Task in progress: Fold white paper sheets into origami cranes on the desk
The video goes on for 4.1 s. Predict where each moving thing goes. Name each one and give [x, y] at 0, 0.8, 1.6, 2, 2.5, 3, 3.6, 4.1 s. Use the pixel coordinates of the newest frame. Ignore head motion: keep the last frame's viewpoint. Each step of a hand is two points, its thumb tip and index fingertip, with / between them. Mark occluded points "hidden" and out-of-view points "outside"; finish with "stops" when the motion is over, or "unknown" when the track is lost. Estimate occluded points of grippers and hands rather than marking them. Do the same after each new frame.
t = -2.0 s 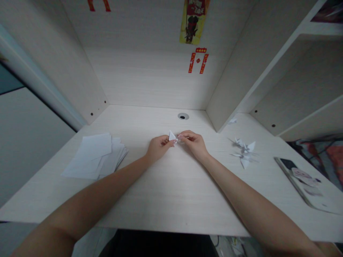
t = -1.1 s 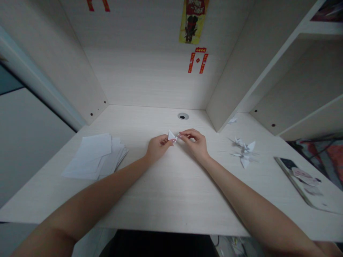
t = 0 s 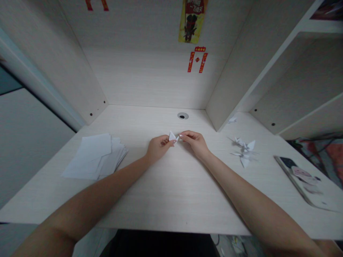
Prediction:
left hand: [175, 141]/[173, 145] [174, 140]/[172, 144] [175, 142]/[174, 143] [175, 142]/[174, 140] [174, 141]/[171, 134] [169, 135]/[171, 135] [171, 136]/[171, 137] [169, 135]/[169, 137]
right hand: [180, 136]/[180, 137] [182, 134]/[180, 134] [174, 142]/[173, 140] [174, 141]/[173, 137] [175, 140]/[175, 140] [173, 142]/[174, 143] stops

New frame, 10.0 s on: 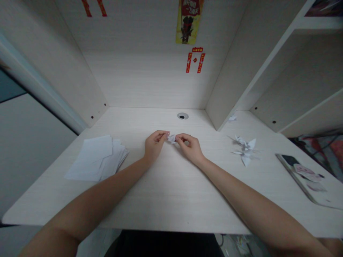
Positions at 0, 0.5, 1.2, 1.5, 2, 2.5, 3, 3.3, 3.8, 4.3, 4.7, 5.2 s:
white origami crane: [171, 138] [172, 137] [174, 137] [174, 139] [176, 139] [178, 137] [179, 137] [179, 137] [179, 136] [177, 137] [178, 137] [178, 140]
left hand: [169, 135]/[169, 134] [169, 135]/[172, 140] [174, 140]/[174, 140] [175, 143]/[176, 143] [175, 143]/[176, 146] [175, 144]/[176, 146] [176, 143]/[176, 145] [176, 143]/[176, 145] [177, 142]/[177, 145] [176, 141]/[176, 144] [175, 141]/[174, 145] [172, 138]/[172, 136]
right hand: [177, 139]/[173, 140] [178, 141]/[174, 139] [177, 138]/[175, 137] [176, 139]/[174, 138] [180, 134]/[180, 139] [183, 132]/[182, 139] [184, 130]/[185, 140] [185, 130]/[185, 139] [184, 131]/[183, 139] [181, 133]/[181, 141] stops

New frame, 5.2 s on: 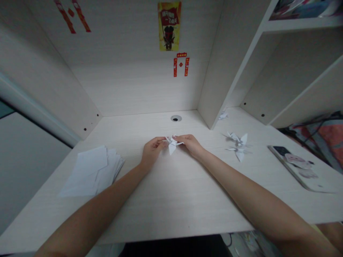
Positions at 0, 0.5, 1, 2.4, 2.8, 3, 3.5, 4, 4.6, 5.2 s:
white origami crane: [172, 143] [164, 139] [167, 140] [253, 143] [241, 140] stops
white square paper sheet: [92, 160] [92, 160] [92, 160] [92, 160] [92, 160] [92, 160] [92, 160] [92, 160] [92, 160] [86, 164]
left hand: [166, 142]/[167, 140] [160, 137]/[161, 138] [162, 138]/[163, 139] [166, 140]/[167, 140] [166, 139]/[168, 141] [166, 139]/[168, 141] [166, 141]/[169, 143] [161, 152]/[162, 145] [98, 176]/[95, 165] [85, 160]/[86, 163]
right hand: [174, 137]/[173, 143] [174, 136]/[170, 139] [173, 138]/[172, 139] [266, 143]/[264, 145] [249, 141]/[247, 140] [251, 140]/[251, 135] [199, 140]/[195, 141] [170, 147]/[168, 144] [169, 148]/[167, 145] [168, 150]/[164, 146]

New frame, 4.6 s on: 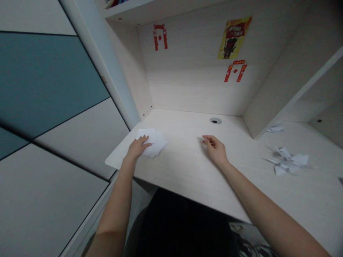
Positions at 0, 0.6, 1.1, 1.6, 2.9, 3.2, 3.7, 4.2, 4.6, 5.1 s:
white square paper sheet: [146, 136] [145, 134] [194, 128] [197, 134] [201, 131] [201, 134] stops
left hand: [151, 144]/[149, 137] [148, 131]/[147, 133] [189, 123]/[189, 120] [191, 130]/[191, 126] [200, 132]/[196, 127] [200, 132]/[197, 126] [200, 133]/[200, 127] [200, 133]/[199, 127] stops
right hand: [206, 140]/[203, 137] [204, 141]/[201, 138] [203, 142]/[212, 124] [198, 147]/[201, 131] [209, 135]/[210, 133] [209, 135]/[208, 131] stops

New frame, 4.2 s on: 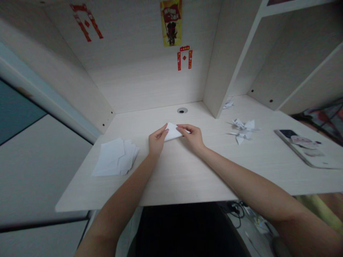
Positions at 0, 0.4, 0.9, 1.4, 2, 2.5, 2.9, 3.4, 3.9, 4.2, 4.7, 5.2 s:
left hand: [169, 130]/[167, 124] [169, 130]/[167, 125] [167, 129]/[165, 124] [162, 128]/[160, 123] [168, 129]/[165, 124] [170, 130]/[170, 128] [168, 130]/[169, 128] [168, 129]/[169, 128] [166, 129]/[167, 129] [165, 128]/[166, 128] [165, 128]/[166, 129] [174, 133]/[174, 131]
right hand: [179, 128]/[177, 127] [179, 128]/[177, 127] [177, 129]/[176, 125] [178, 129]/[178, 125] [173, 133]/[173, 136] [175, 132]/[175, 135] [174, 133]/[174, 136] [174, 133]/[175, 136] [173, 133]/[177, 138] [175, 131]/[177, 137] stops

